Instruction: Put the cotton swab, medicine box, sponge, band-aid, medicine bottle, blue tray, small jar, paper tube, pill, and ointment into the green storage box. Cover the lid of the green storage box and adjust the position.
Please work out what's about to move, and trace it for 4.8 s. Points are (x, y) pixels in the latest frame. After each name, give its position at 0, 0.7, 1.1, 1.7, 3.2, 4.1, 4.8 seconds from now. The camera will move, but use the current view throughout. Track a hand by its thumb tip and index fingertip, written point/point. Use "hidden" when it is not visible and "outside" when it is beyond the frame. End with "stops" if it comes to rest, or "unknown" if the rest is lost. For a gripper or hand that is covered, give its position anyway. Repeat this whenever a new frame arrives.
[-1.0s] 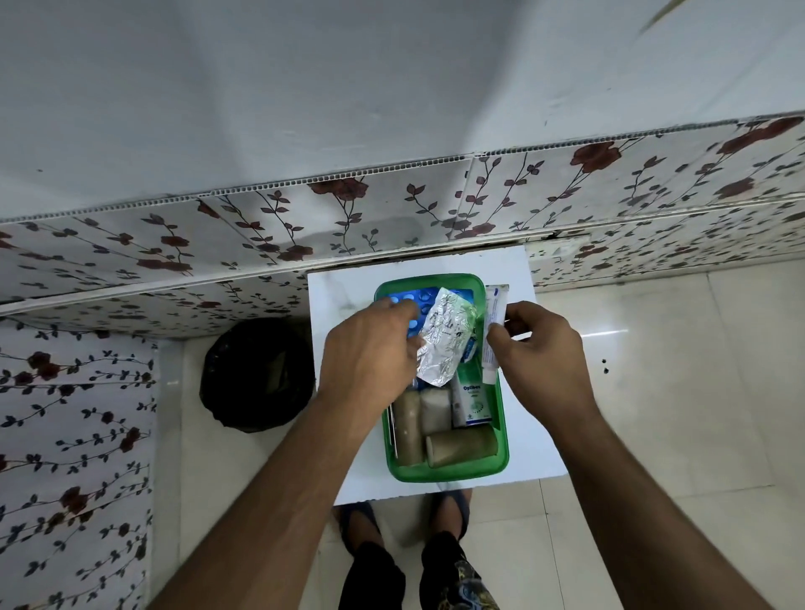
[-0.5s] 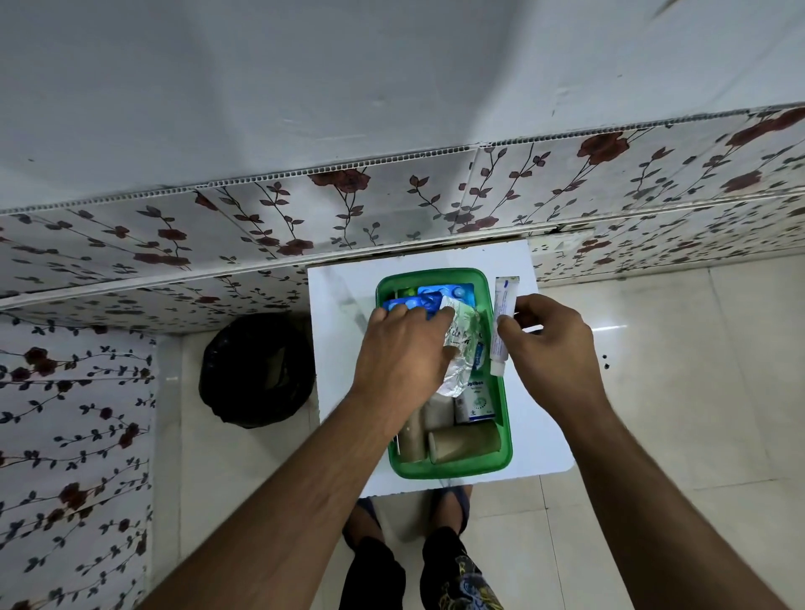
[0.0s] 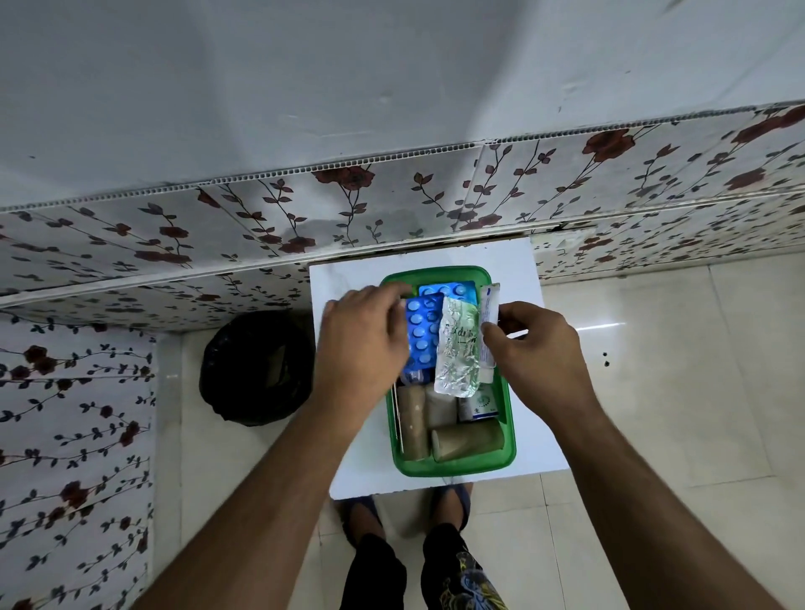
white ointment tube: (488, 331) (416, 366) (414, 373) (428, 381) (428, 381) hidden hidden
green storage box: (448, 372) (448, 372) (448, 372) (448, 372) (452, 365) (467, 349) hidden
green lid with yellow label: hidden hidden hidden hidden (297, 380) (422, 367) (429, 371)
left hand: (388, 306)/(397, 290) (333, 344)/(345, 330) (338, 353)/(354, 342) (348, 361)/(361, 351) (266, 368)/(250, 378) (359, 339)/(361, 342) (381, 351)/(373, 325)
right hand: (486, 323)/(481, 319) (410, 365)/(422, 360) (411, 362)/(429, 367) (484, 349)/(499, 318) (505, 361)/(507, 367) (468, 418)/(466, 367) (476, 387)/(474, 362)

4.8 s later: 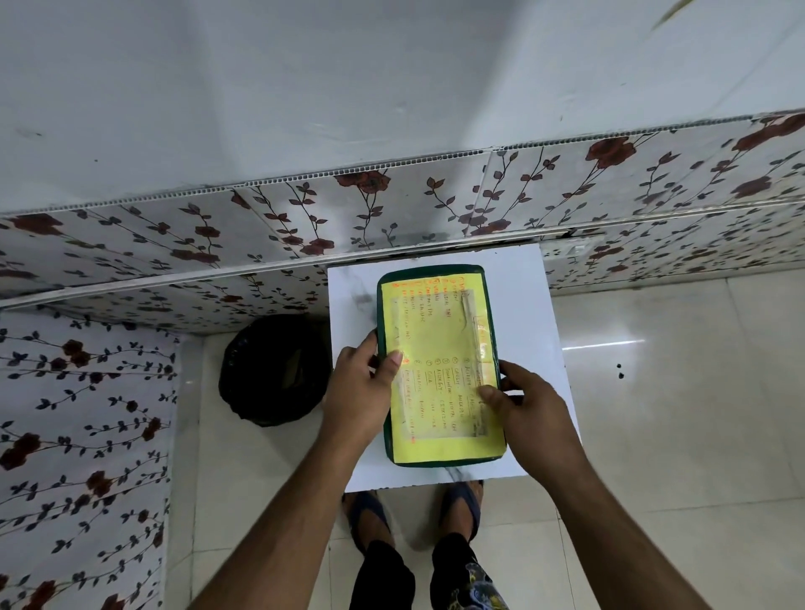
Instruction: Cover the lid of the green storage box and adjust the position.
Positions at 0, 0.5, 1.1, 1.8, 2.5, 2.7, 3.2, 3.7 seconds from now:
left hand: (395, 345)/(387, 322) (388, 271)/(399, 280) (401, 342)/(383, 327) (418, 454)/(411, 427) (418, 456)/(411, 429) (397, 395)/(392, 388) (401, 382)/(394, 356) (407, 354)/(404, 339)
right hand: (485, 382)/(484, 359) (476, 255)/(457, 272) (470, 345)/(479, 330) (474, 450)/(481, 414) (475, 459)/(484, 418) (476, 416)/(482, 397) (475, 382)/(482, 357) (480, 351)/(481, 324)

